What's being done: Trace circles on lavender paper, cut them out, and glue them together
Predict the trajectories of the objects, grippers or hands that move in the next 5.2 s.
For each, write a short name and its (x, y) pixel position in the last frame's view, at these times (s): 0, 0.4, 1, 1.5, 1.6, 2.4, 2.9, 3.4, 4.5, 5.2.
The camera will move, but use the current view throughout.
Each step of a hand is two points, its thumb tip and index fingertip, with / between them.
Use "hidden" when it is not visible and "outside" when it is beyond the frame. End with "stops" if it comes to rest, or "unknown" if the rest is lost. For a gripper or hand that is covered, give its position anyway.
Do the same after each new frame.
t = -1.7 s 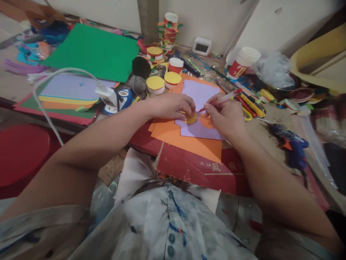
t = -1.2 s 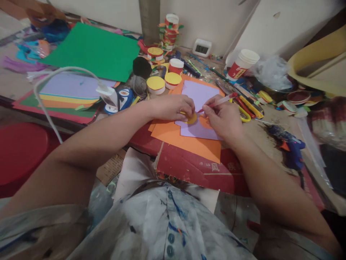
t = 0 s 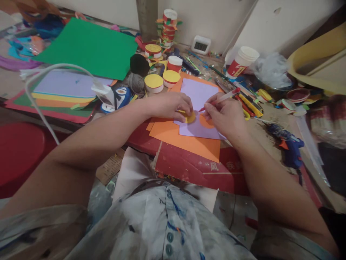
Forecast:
red and clear pen: (221, 99) (224, 97) (215, 102) (215, 102) (214, 103) (220, 101) (214, 103) (213, 105) (210, 108) (206, 107)
left hand: (185, 121)/(190, 121) (185, 121)/(188, 121) (183, 118)/(189, 120) (183, 119)/(189, 122) (183, 119)/(189, 121) (184, 117)/(188, 122) (183, 117)/(190, 121) (183, 118)/(189, 121) (178, 113)/(191, 119) (178, 113)/(189, 120)
right hand: (202, 102)/(205, 109) (202, 100)/(205, 106) (199, 107)/(199, 110) (196, 107)/(200, 112) (197, 107)/(200, 112) (200, 106)/(202, 113) (197, 107)/(200, 113) (194, 108)/(200, 116) (191, 113)/(198, 121) (187, 113)/(193, 123)

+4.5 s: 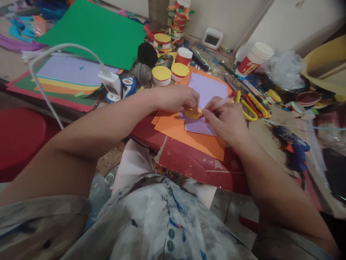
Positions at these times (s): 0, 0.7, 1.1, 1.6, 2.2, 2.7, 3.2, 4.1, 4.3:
red and clear pen: (219, 104) (216, 103) (214, 103) (213, 104) (209, 106) (213, 106) (210, 107) (222, 103) (235, 96)
left hand: (184, 109)/(196, 116) (184, 108)/(194, 116) (185, 108)/(194, 114) (187, 108)/(196, 111) (186, 106)/(193, 112) (185, 107)/(188, 115) (184, 107)/(187, 116) (186, 109)/(194, 115) (188, 112)/(192, 117)
right hand: (199, 108)/(204, 117) (194, 109)/(199, 120) (192, 109)/(196, 117) (190, 107)/(193, 115) (188, 109)/(190, 116) (190, 110)/(193, 118) (186, 109)/(192, 117) (200, 110)/(204, 117) (211, 103)/(212, 109)

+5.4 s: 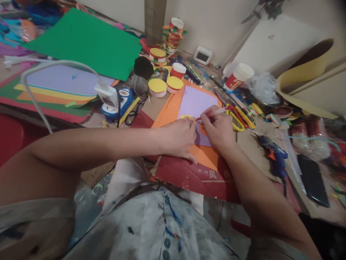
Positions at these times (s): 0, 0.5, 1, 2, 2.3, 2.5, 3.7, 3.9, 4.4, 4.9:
red and clear pen: (214, 113) (211, 112) (210, 107) (200, 103) (199, 103) (199, 103) (231, 113) (245, 118) (200, 122) (201, 122)
left hand: (196, 164)/(189, 132) (203, 160)/(191, 130) (204, 156)/(191, 129) (205, 157)/(195, 130) (206, 157)/(195, 132) (205, 157)/(195, 133) (188, 117)/(193, 122) (186, 117)/(194, 124) (184, 115)/(192, 120) (185, 112)/(189, 122)
right hand: (201, 115)/(201, 119) (198, 112)/(200, 118) (195, 111)/(198, 115) (187, 109)/(189, 113) (185, 110)/(187, 114) (184, 111)/(187, 115) (210, 109)/(210, 114) (225, 111)/(220, 116) (185, 121)/(184, 121) unknown

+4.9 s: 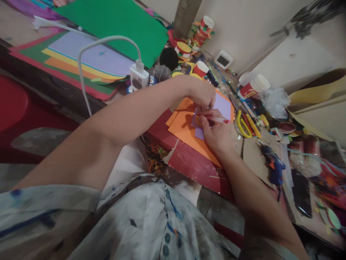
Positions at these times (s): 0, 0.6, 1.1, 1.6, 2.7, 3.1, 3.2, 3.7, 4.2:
red and clear pen: (217, 120) (217, 120) (265, 113) (268, 109) (245, 107) (243, 107) (239, 106) (205, 119) (203, 120)
left hand: (201, 109)/(203, 119) (202, 110)/(203, 119) (202, 118)/(208, 119) (198, 122)/(203, 117) (195, 69)/(198, 64) (194, 69)/(199, 62) (196, 65)/(198, 59) (196, 72)/(198, 57) (197, 72)/(198, 64)

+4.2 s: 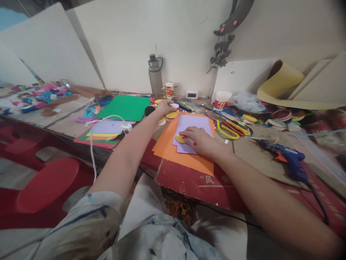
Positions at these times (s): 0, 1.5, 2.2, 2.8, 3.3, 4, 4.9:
red and clear pen: (189, 139) (210, 120) (217, 116) (224, 113) (211, 123) (214, 123) (218, 116)
red cut paper cup with white base: (174, 107) (195, 99) (205, 103) (190, 98) hidden hidden hidden
red cup ring with orange top: hidden (181, 131) (181, 131) (181, 131) (181, 131) (181, 130) (176, 106)
red cup ring with orange top: hidden (198, 102) (208, 108) (215, 107) (203, 123) (200, 129) (201, 129)
left hand: (176, 110)/(175, 105) (197, 99)/(197, 99) (205, 104)/(204, 106) (189, 94)/(186, 100) (171, 106)/(172, 109) (184, 132)/(189, 125) (178, 110)/(179, 101)
right hand: (184, 138)/(178, 137) (197, 118)/(205, 106) (200, 115)/(211, 102) (207, 114)/(214, 102) (201, 129)/(205, 126) (202, 129)/(207, 122) (208, 122)/(209, 107)

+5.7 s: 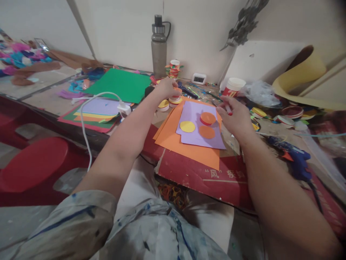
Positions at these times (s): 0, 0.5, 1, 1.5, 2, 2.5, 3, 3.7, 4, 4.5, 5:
red and clear pen: (227, 108) (226, 107) (225, 108) (223, 108) (225, 105) (228, 105) (233, 101) (240, 99) (241, 99) (230, 105) (226, 109)
red cut paper cup with white base: (177, 93) (177, 96) (182, 87) (211, 94) (189, 83) (184, 87) (179, 91) stops
red cup ring with orange top: (177, 88) (177, 92) (180, 82) (204, 95) hidden hidden hidden hidden hidden hidden hidden
left hand: (178, 94)/(177, 87) (177, 101)/(178, 92) (186, 85)/(183, 88) (212, 77)/(215, 95) (191, 82)/(188, 84) (197, 86)/(193, 82) (203, 122)/(207, 114) (205, 122)/(207, 114) (205, 123)/(207, 116) stops
right hand: (217, 108)/(218, 98) (217, 109)/(217, 98) (216, 109)/(216, 98) (207, 110)/(214, 94) (213, 106)/(217, 95) (219, 103)/(219, 97) (230, 96)/(222, 97) (233, 92)/(226, 96) (234, 93)/(226, 96) (221, 101)/(219, 107) (221, 108)/(218, 113)

